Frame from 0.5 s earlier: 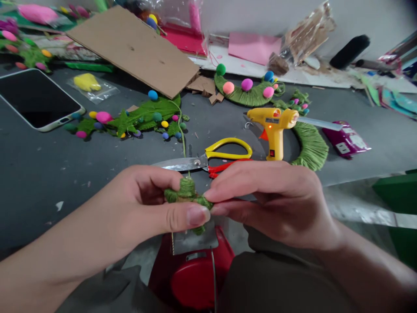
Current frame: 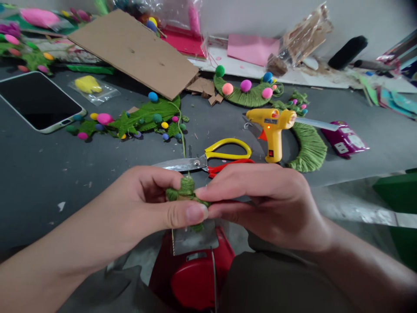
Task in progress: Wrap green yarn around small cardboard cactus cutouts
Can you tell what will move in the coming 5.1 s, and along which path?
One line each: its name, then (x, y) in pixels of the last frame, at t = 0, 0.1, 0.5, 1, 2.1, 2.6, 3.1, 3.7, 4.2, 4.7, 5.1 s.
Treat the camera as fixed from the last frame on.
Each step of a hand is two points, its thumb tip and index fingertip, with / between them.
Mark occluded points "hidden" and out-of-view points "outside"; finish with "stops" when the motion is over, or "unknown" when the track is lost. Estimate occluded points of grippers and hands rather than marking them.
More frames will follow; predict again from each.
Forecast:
small green yarn-wrapped cardboard cutout: (188, 197) (189, 193) (187, 189) (187, 190) (183, 187) (175, 179) (169, 184) (175, 182) (181, 189) (183, 197) (182, 198)
left hand: (194, 218)/(189, 215) (194, 213)/(187, 211) (195, 205)/(186, 204) (191, 210)/(178, 209) (195, 203)/(191, 200) (188, 187)/(177, 192) (181, 190)/(172, 192) (189, 193)/(178, 194) (190, 196)/(185, 196) (189, 199)/(191, 205) (191, 203)/(190, 208)
right hand: (212, 222)/(198, 210) (211, 219)/(201, 200) (223, 214)/(223, 192) (214, 208)/(208, 199) (220, 208)/(203, 195) (240, 169)/(246, 173) (228, 176)/(244, 174) (231, 156)/(242, 183) (212, 191)/(202, 173) (205, 202)/(198, 205) (205, 199)/(200, 204)

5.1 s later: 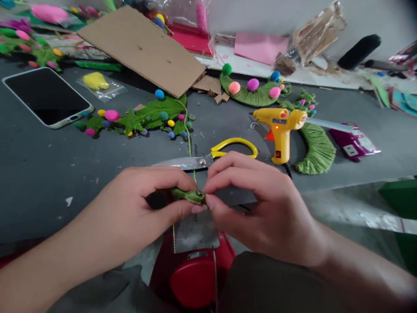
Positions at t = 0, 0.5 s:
right hand: (213, 198)/(209, 204) (233, 168)/(231, 180)

